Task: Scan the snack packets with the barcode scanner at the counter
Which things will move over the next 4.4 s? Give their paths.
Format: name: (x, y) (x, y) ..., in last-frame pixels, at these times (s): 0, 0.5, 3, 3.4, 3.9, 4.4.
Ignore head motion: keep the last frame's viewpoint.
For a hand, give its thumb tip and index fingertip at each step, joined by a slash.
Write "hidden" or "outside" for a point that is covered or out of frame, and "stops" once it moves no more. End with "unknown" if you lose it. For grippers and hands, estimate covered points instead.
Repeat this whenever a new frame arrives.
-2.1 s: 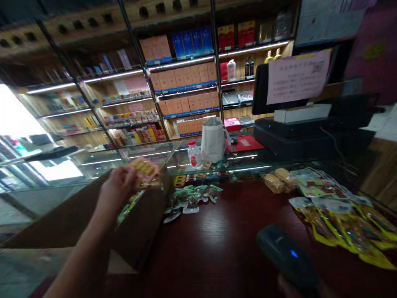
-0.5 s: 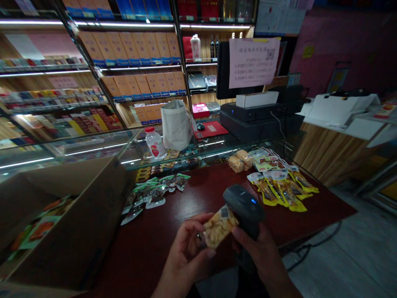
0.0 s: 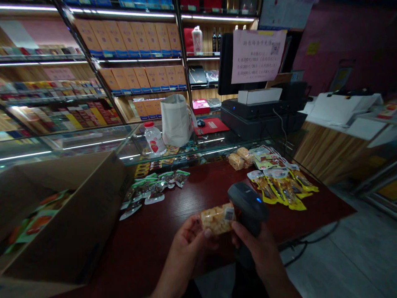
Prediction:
black handheld barcode scanner: (249, 209) hidden hidden hidden hidden (232, 211)
clear-wrapped golden pastry packet: (218, 219) (199, 193) (225, 171) stops
clear-wrapped golden pastry packet: hidden hidden hidden hidden (12, 187) (149, 198)
left hand: (211, 229)/(207, 219) (192, 198)/(185, 191) (60, 199)/(57, 197) unknown

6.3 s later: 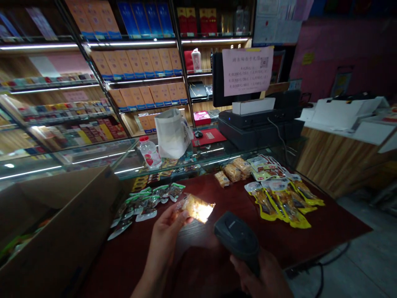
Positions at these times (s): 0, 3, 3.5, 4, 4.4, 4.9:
black handheld barcode scanner: (238, 238) hidden hidden (225, 231) (214, 222) (214, 238)
clear-wrapped golden pastry packet: (197, 209) (223, 179) stops
clear-wrapped golden pastry packet: hidden hidden hidden (144, 211) (166, 218) (166, 214)

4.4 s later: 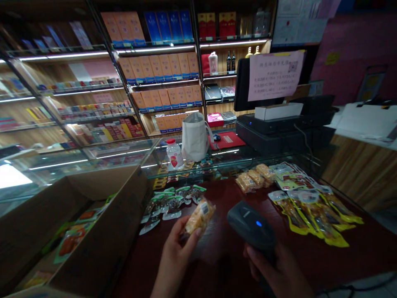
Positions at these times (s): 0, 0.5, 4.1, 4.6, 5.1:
black handheld barcode scanner: (252, 228) (251, 243) hidden hidden hidden
clear-wrapped golden pastry packet: (199, 218) (198, 214) (233, 190) stops
clear-wrapped golden pastry packet: hidden hidden (50, 213) (131, 197) (199, 204)
left hand: (201, 228)/(195, 220) (193, 219)/(188, 209) (62, 202)/(58, 205) (129, 205)/(125, 195) (193, 213)/(190, 202)
right hand: (249, 244)/(249, 256) (246, 263)/(247, 259) unknown

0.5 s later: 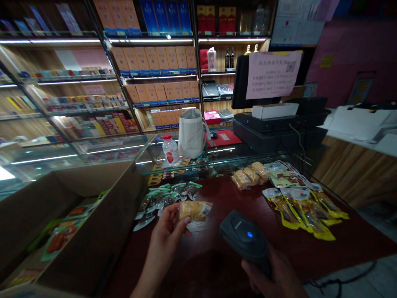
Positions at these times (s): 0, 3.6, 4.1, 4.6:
clear-wrapped golden pastry packet: (194, 210) (228, 187) stops
clear-wrapped golden pastry packet: hidden (34, 210) (124, 193) (195, 200)
left hand: (189, 215)/(184, 206) (48, 198)/(44, 201) (123, 201)/(118, 191) (189, 209)/(186, 199)

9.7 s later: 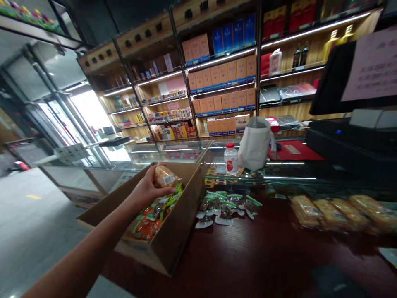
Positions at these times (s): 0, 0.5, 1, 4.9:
clear-wrapped golden pastry packet: hidden (254, 214) (281, 223) (318, 201)

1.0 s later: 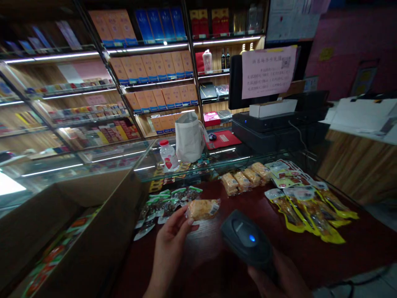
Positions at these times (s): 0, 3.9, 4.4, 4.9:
clear-wrapped golden pastry packet: (202, 209) (236, 179) stops
clear-wrapped golden pastry packet: hidden (83, 233) (61, 222) (199, 250)
left hand: (192, 218)/(188, 206) (88, 230)/(94, 216) (40, 230)/(48, 202) (195, 237)/(203, 235)

